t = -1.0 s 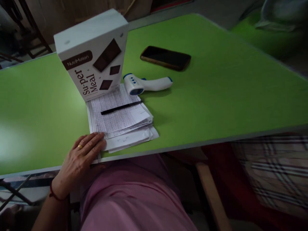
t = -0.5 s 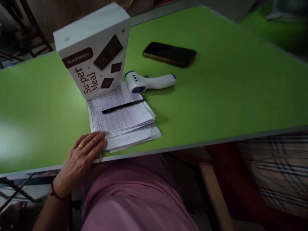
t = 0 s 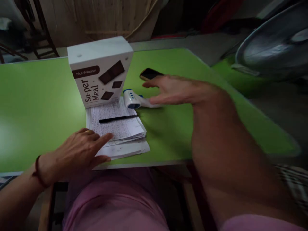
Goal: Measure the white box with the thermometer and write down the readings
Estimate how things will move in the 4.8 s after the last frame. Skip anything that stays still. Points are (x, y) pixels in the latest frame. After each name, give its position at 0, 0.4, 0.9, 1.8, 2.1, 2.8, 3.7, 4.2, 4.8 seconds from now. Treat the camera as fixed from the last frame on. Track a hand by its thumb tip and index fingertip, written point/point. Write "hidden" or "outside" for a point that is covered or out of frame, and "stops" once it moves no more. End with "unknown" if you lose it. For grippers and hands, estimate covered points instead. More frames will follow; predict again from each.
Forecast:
white Super Meal box: (100, 74) (100, 74) (104, 76) (117, 84) (118, 84) (118, 85) (98, 72) (103, 73) (105, 72)
white and blue infrared thermometer: (139, 101) (137, 99) (145, 83) (135, 87) (136, 87) (137, 90) (141, 89) (136, 100) (137, 100)
left hand: (111, 157)/(112, 139) (126, 136)/(125, 131) (99, 100)/(88, 87) (109, 104)/(103, 98) (109, 104)/(103, 97) (110, 106)/(103, 98) (97, 98)/(86, 89) (98, 100)/(89, 88) (120, 138)/(127, 139)
right hand: (143, 93)/(142, 88) (140, 110)/(136, 101) (137, 97)/(137, 95) (131, 100)/(127, 100) (131, 96)/(126, 100) (130, 98)/(126, 101) (138, 103)/(139, 91) (136, 108)/(134, 98) (128, 119)/(126, 118)

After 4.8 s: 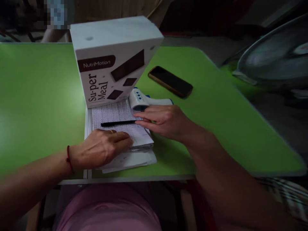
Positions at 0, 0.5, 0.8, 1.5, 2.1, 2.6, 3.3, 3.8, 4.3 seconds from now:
black pen: (122, 123) (191, 104) (179, 127) (182, 133) (180, 133) (184, 134) (183, 134) (184, 135) (188, 133)
right hand: (133, 122)/(131, 121) (143, 113)/(150, 111) (153, 121)/(151, 122) (143, 128)/(145, 132) (143, 129)/(145, 133) (144, 127)/(146, 131) (150, 127)/(151, 130) (149, 128)/(151, 131) (153, 127)/(152, 130)

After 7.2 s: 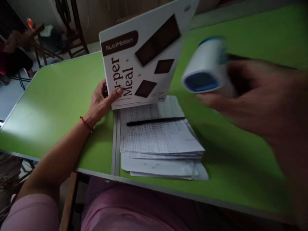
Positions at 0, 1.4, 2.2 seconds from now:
white Super Meal box: (143, 60) (159, 67) (154, 66)
white and blue infrared thermometer: (214, 71) (194, 86) (188, 88)
left hand: (125, 90)/(120, 83) (137, 100)/(132, 90) (133, 101)/(124, 89)
right hand: (186, 98)/(200, 88) (179, 105)/(169, 109) (168, 110)/(169, 106)

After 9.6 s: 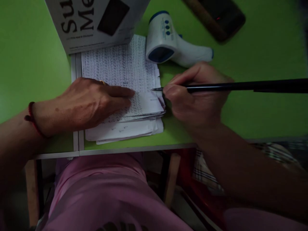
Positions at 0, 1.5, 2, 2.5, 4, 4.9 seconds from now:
white Super Meal box: (99, 14) (99, 14) (99, 14) (99, 14) hidden outside
black pen: (229, 87) (236, 84) (236, 84) (235, 85) (130, 82) (117, 79)
left hand: (118, 102)/(124, 109) (117, 103)/(126, 110) (116, 100)/(127, 109) (116, 101)/(126, 109) (78, 38)/outside (96, 38)/(84, 23)
right hand: (167, 86)/(168, 91) (170, 87)/(173, 91) (170, 85)/(171, 90) (168, 85)/(171, 89) (144, 83)/(143, 81) unknown

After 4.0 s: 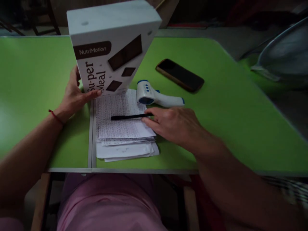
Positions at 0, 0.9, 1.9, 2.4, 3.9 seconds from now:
white Super Meal box: (112, 51) (129, 67) (131, 64) (131, 64) hidden
white and blue infrared thermometer: (156, 97) (214, 67) (140, 120) (139, 121) (153, 97)
black pen: (133, 116) (122, 118) stops
left hand: (100, 95)/(87, 68) (111, 98)/(104, 87) (115, 98)/(108, 91) (114, 99)/(107, 89) unknown
right hand: (144, 118)/(144, 115) (186, 85)/(187, 78) (131, 124)/(127, 121) (130, 124)/(127, 126) (152, 104)/(150, 93)

